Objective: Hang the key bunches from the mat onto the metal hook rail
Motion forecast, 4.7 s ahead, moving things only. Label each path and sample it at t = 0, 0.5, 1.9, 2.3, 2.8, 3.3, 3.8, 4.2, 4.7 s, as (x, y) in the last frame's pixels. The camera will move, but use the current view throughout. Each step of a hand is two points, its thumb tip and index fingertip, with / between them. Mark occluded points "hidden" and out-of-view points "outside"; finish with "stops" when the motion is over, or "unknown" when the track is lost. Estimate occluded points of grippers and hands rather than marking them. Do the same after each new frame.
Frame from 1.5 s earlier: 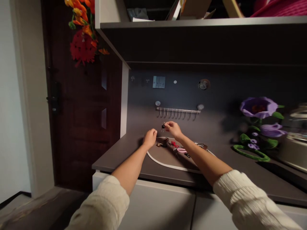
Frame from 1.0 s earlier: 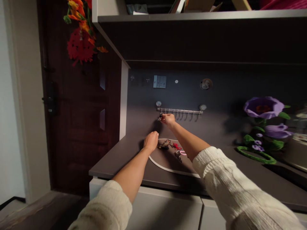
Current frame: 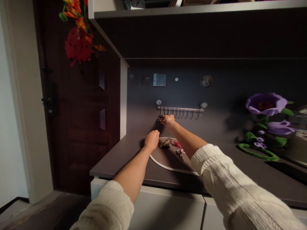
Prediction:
small black-headed key bunch: (167, 141) (167, 141) hidden (169, 142) (167, 139) (168, 140) (171, 141) (171, 136) (168, 119)
left hand: (158, 133)/(159, 135) (159, 133)/(160, 136) (167, 146)/(166, 147) (165, 141)/(165, 142) (165, 137)/(164, 138) (166, 138)/(165, 139) (169, 139)/(167, 140) (165, 138)/(165, 140) (164, 139)/(164, 142)
right hand: (163, 115)/(162, 116) (164, 119)/(163, 118) (172, 146)/(169, 145) (170, 146)/(168, 144) (168, 138)/(167, 140) (169, 136)/(168, 138) (170, 135)/(170, 136) (171, 131)/(170, 131) (169, 115)/(167, 114)

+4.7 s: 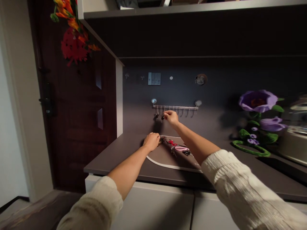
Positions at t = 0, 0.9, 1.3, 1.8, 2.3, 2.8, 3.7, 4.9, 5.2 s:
key bunch with long brass fob: (163, 140) (163, 140) (163, 140) (163, 140) (163, 140) (162, 140) (162, 138) (158, 134) (158, 132)
left hand: (159, 137)/(159, 139) (158, 136)/(159, 139) (158, 136)/(158, 139) (158, 136)/(158, 138) (162, 142)/(159, 141) (158, 141)/(157, 141) (157, 131)/(156, 130) (154, 126)/(154, 126) (153, 125)/(153, 125)
right hand: (164, 114)/(162, 113) (162, 111)/(161, 110) (162, 112)/(161, 111) (164, 116)/(163, 116) (169, 133)/(168, 133) (168, 138)/(167, 138) (165, 139)/(164, 138) (159, 140)/(159, 138) (159, 136)/(159, 136)

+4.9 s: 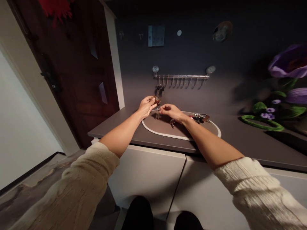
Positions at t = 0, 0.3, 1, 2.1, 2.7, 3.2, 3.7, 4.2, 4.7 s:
key bunch with long brass fob: (158, 105) (158, 104) (164, 101) (167, 97) (165, 95) stops
left hand: (155, 97)/(155, 98) (154, 96)/(154, 97) (156, 104)/(156, 102) (161, 103)/(161, 105) (160, 103)/(161, 106) (160, 103)/(160, 106) (162, 108)/(163, 109) (163, 113)/(161, 113) (162, 112)/(161, 113)
right hand: (159, 112)/(160, 111) (160, 108)/(160, 108) (170, 98)/(170, 100) (173, 86)/(171, 87) (172, 83)/(171, 84) (171, 87)/(170, 87) unknown

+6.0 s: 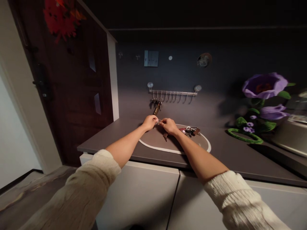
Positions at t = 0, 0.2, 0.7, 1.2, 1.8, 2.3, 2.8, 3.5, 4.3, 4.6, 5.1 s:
small metal key ring: (159, 123) (158, 123) (161, 120) (164, 115) (166, 102) (165, 103) (165, 104) stops
left hand: (158, 120)/(159, 121) (158, 119)/(159, 121) (160, 117)/(160, 118) (158, 118)/(159, 120) (160, 119)/(161, 122) (160, 119)/(161, 122) (160, 119)/(161, 122) (160, 121)/(161, 123) (163, 135)/(165, 134) (165, 135)/(165, 135) (165, 128)/(164, 131)
right hand: (160, 123)/(159, 124) (160, 122)/(160, 124) (162, 117)/(161, 119) (166, 112)/(165, 114) (170, 98)/(168, 99) (168, 100)/(167, 100) (167, 101)/(167, 102) (168, 106)/(168, 104) (170, 126)/(170, 127) (169, 126)/(167, 126) (167, 125)/(165, 125)

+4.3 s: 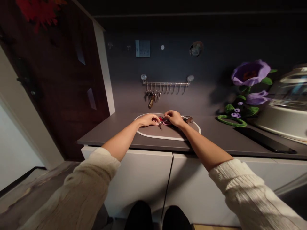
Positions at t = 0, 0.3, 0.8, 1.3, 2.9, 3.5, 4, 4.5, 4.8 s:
silver key bunch: (161, 125) (161, 124) (160, 122) (159, 119) hidden (164, 94) (163, 96) stops
left hand: (159, 125)/(160, 124) (160, 124)/(161, 124) (160, 118)/(159, 121) (158, 113)/(158, 115) (161, 108)/(161, 110) (160, 108)/(160, 111) (159, 107)/(160, 111) (159, 110)/(160, 112) (159, 114)/(160, 115)

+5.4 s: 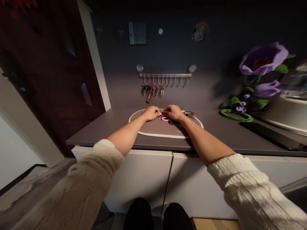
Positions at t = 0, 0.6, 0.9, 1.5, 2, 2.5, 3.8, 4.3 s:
key bunch with red tag: (160, 116) (160, 112) (159, 111) (160, 108) (160, 107) (164, 106) (173, 98) (171, 89)
left hand: (161, 114)/(159, 115) (160, 108)/(158, 112) (160, 104)/(160, 109) (159, 101)/(160, 104) (160, 101)/(160, 105) (163, 104)/(163, 106) stops
right hand: (166, 112)/(163, 111) (164, 112)/(162, 111) (162, 112)/(161, 112) (162, 109)/(161, 109) (163, 103)/(163, 104) (165, 98)/(166, 102) (171, 94)/(172, 92) (169, 84)/(171, 83)

